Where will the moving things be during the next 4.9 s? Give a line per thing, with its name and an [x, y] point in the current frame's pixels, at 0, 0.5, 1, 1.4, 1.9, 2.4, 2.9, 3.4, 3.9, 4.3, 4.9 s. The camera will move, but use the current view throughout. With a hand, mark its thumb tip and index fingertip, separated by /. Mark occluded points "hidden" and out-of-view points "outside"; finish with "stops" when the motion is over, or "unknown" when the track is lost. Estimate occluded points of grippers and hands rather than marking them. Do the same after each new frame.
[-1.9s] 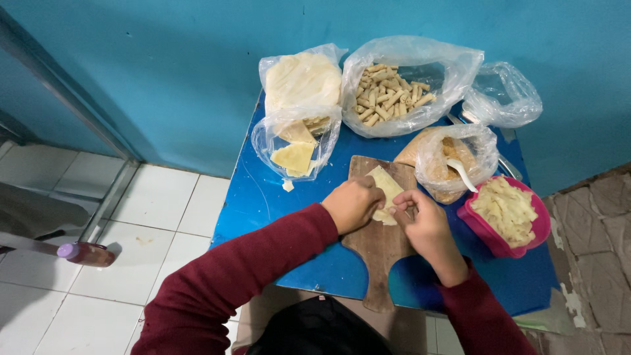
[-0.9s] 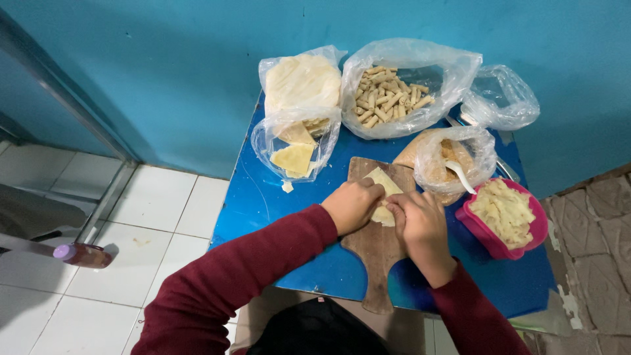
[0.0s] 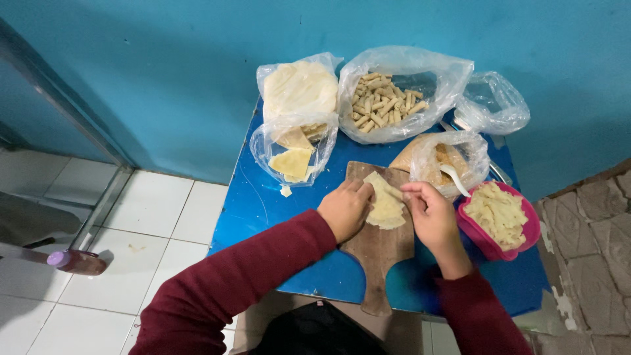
white plastic spoon: [455, 177] [451, 175] [448, 174] [454, 166] [481, 158] [470, 162] [462, 167] [468, 170] [471, 170] [468, 173] [399, 205]
left hand: [370, 206]/[370, 198] [368, 202]/[364, 201] [370, 202]/[362, 198] [369, 202]/[362, 198] [369, 202]/[362, 199] [368, 202]/[361, 200] [369, 203]/[362, 200] [368, 203]/[361, 195] [368, 203]/[361, 196] [368, 205]/[360, 198] [363, 209]/[354, 200]
right hand: [407, 196]/[403, 189] [439, 144]/[444, 123] [454, 186]/[465, 163] [451, 174]/[455, 164] [473, 157]/[472, 159] [475, 158]/[472, 159] [476, 159]/[469, 158] [488, 159]/[479, 160] [491, 158]/[482, 160] [493, 167]/[485, 166] [414, 215]/[408, 208]

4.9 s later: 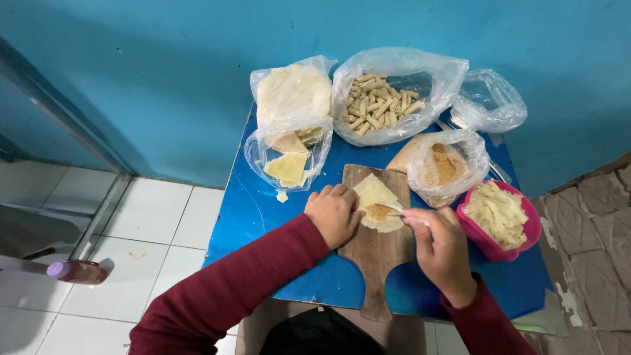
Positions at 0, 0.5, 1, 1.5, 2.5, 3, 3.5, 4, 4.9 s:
white plastic spoon: [397, 209] [384, 220] [397, 223] [453, 182] [441, 178] stops
left hand: [361, 213]/[352, 204] [359, 213]/[353, 207] [362, 214]/[358, 208] [369, 212]/[370, 206] [373, 217]/[383, 206] [372, 225]/[375, 215] [373, 209]/[372, 210] [371, 205]/[373, 208] [367, 211]/[373, 184]
right hand: [413, 219]/[407, 212] [407, 238]/[388, 229] [415, 241]/[404, 228] [450, 185]/[455, 169] [395, 215]/[394, 208] [389, 224]/[389, 219] [383, 218]/[389, 214] [381, 219]/[388, 213] [377, 212]/[388, 214]

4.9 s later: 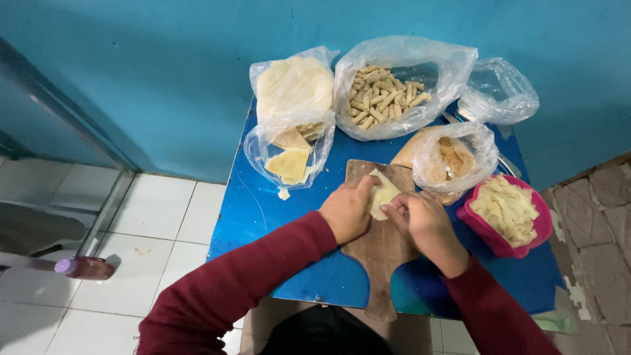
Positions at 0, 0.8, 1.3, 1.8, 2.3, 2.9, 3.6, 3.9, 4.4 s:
pale yellow pastry wrapper: [384, 197] [383, 196] [382, 198] [384, 195] [382, 194] [384, 189] [386, 179] [394, 179] [381, 197]
left hand: [373, 208]/[379, 181] [377, 204]/[379, 200] [378, 208]/[378, 204] [377, 199]/[377, 198] [376, 199]/[378, 196] [377, 197]/[378, 193] [373, 197]/[375, 179] [380, 196]/[381, 171] [374, 193]/[381, 191]
right hand: [382, 209]/[394, 211] [387, 209]/[393, 206] [389, 212]/[391, 207] [387, 204]/[392, 198] [387, 201]/[390, 197] [390, 197]/[389, 192] [396, 185]/[393, 167] [411, 186]/[407, 176] [446, 229]/[460, 212]

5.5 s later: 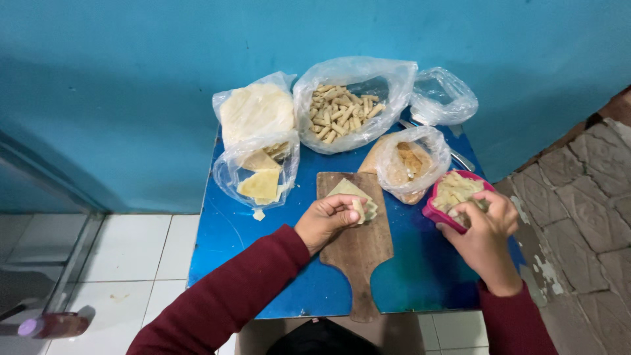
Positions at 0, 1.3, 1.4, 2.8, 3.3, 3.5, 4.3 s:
left hand: [356, 215]/[366, 200] [354, 210]/[361, 199] [353, 209]/[360, 199] [352, 206]/[354, 197] [352, 205]/[358, 196] [351, 203]/[354, 196] [352, 207]/[352, 197]
right hand: [439, 228]/[452, 213] [387, 234]/[367, 212] [384, 235]/[364, 215] [380, 235]/[367, 218] [377, 232]/[363, 209] [379, 233]/[361, 215] [383, 227]/[363, 210]

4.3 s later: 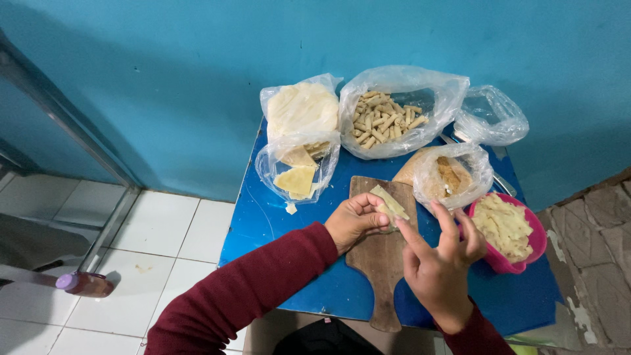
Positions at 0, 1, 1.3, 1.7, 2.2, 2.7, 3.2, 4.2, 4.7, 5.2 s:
white plastic spoon: [448, 189] [448, 189] [448, 189] [448, 189] [448, 189] [448, 189] [448, 189] [466, 180] [463, 182] [475, 184]
pale yellow pastry wrapper: [387, 214] [390, 170] [396, 102] hidden hidden hidden hidden hidden hidden hidden
small stack of triangular pastry wrappers: [393, 205] [393, 205] [393, 205] [395, 211] [392, 210] [392, 214] [393, 214] [393, 238] stops
left hand: [383, 216]/[384, 206] [387, 171]/[387, 153] [408, 114]/[418, 95] [376, 201]/[369, 191] [375, 208]/[373, 201] [379, 216]/[376, 203] [379, 214]/[381, 200] [375, 231]/[377, 211] [376, 239]/[372, 219] [375, 225]/[365, 228]
right hand: [414, 241]/[397, 221] [430, 238]/[417, 225] [425, 240]/[415, 216] [419, 230]/[405, 204] [415, 221]/[404, 205] [419, 229]/[402, 204] [429, 239]/[419, 223] [470, 174]/[472, 175] [472, 179]/[472, 176] [487, 184]/[487, 180]

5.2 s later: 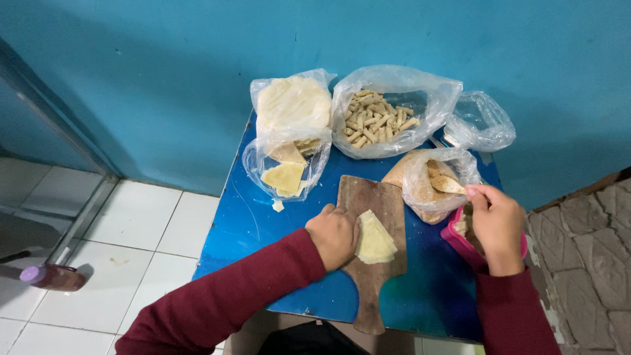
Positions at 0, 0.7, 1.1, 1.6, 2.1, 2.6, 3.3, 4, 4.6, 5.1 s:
white plastic spoon: [459, 189] [456, 200] [401, 250] [396, 248] [398, 250] [398, 249] [399, 247] [401, 248] [401, 246] [461, 206]
left hand: [360, 227]/[349, 229] [365, 225]/[342, 233] [360, 247]/[346, 239] [357, 250]/[348, 240] [357, 249]/[349, 239] [356, 250]/[350, 244] [354, 248]/[352, 240] [352, 241]/[357, 228] [360, 240]/[369, 233] [357, 246]/[364, 240]
right hand: [471, 190]/[471, 186] [478, 205]/[473, 202] [427, 253]/[423, 245] [424, 261]/[416, 250] [424, 261]/[416, 249] [427, 264]/[417, 252] [429, 266]/[416, 253] [425, 256]/[422, 246] [428, 264]/[419, 251] [475, 221]/[474, 214]

